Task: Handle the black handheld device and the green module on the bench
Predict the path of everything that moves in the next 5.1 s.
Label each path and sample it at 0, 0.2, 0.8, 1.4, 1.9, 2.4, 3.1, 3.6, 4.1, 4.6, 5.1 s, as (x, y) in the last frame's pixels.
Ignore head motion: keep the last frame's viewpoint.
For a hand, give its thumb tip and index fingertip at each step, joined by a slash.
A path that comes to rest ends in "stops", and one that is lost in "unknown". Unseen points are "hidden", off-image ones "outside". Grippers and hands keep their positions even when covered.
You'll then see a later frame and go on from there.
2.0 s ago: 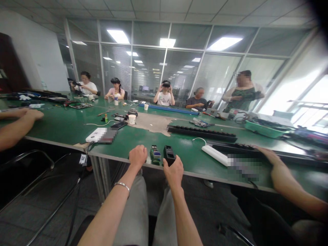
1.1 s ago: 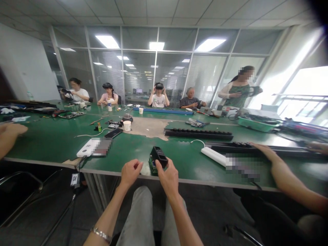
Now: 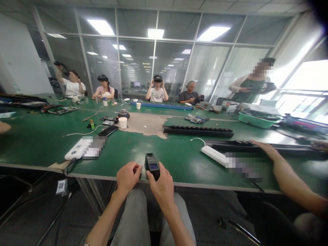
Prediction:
black handheld device casing: (152, 165) (151, 159) (147, 144) (146, 142) (147, 139) (159, 143) (159, 145) (151, 140) (147, 140) (147, 144) (146, 143)
green circuit module with small screen: (152, 167) (152, 162) (147, 146) (146, 141) (147, 137) stops
left hand: (141, 167)/(139, 171) (143, 162)/(142, 162) (143, 144)/(145, 144) (141, 140)/(143, 140) (140, 138)/(141, 142) (141, 139)/(142, 142) (141, 143)/(142, 142) (142, 143)/(144, 142) (139, 141)/(140, 140) stops
right hand: (150, 172)/(159, 163) (151, 165)/(155, 159) (146, 149)/(149, 146) (142, 147)/(148, 146) (146, 142)/(149, 141) (157, 146)/(160, 146) (158, 149)/(162, 147) (151, 143)/(153, 143) (145, 143)/(149, 143) (144, 148)/(150, 144) (146, 148)/(149, 146)

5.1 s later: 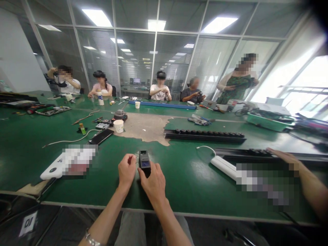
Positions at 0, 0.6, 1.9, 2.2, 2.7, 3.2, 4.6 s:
black handheld device casing: (145, 161) (158, 155) (156, 158) (155, 154) (150, 157) (147, 162) (162, 163)
left hand: (135, 157)/(137, 158) (137, 160)/(139, 157) (138, 167)/(139, 158) (140, 169)/(140, 158) (140, 169)/(140, 157) (138, 168)/(138, 157) (140, 166)/(140, 159)
right hand: (144, 169)/(148, 165) (157, 162)/(160, 159) (156, 166)/(158, 162) (153, 163)/(157, 157) (148, 163)/(152, 160) (146, 170)/(150, 162) (161, 169)/(165, 164)

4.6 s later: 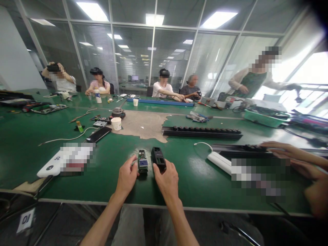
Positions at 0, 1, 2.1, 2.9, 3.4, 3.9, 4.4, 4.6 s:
black handheld device casing: (158, 159) (155, 154) (143, 160) (143, 159) (161, 160) (160, 162) (159, 160) (152, 156)
right hand: (157, 165)/(161, 160) (153, 160)/(157, 157) (140, 168)/(147, 158) (142, 167)/(145, 161) (160, 166)/(164, 160) (159, 169)/(164, 162) (159, 166)/(162, 161) (152, 163)/(155, 159)

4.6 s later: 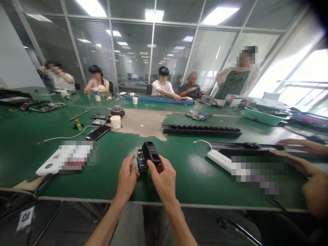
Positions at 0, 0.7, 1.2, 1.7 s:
black handheld device casing: (151, 154) (142, 159) (142, 160) (147, 153)
right hand: (151, 161)/(154, 157) (141, 165)/(148, 157) (142, 168)/(145, 155) (147, 162)/(153, 151)

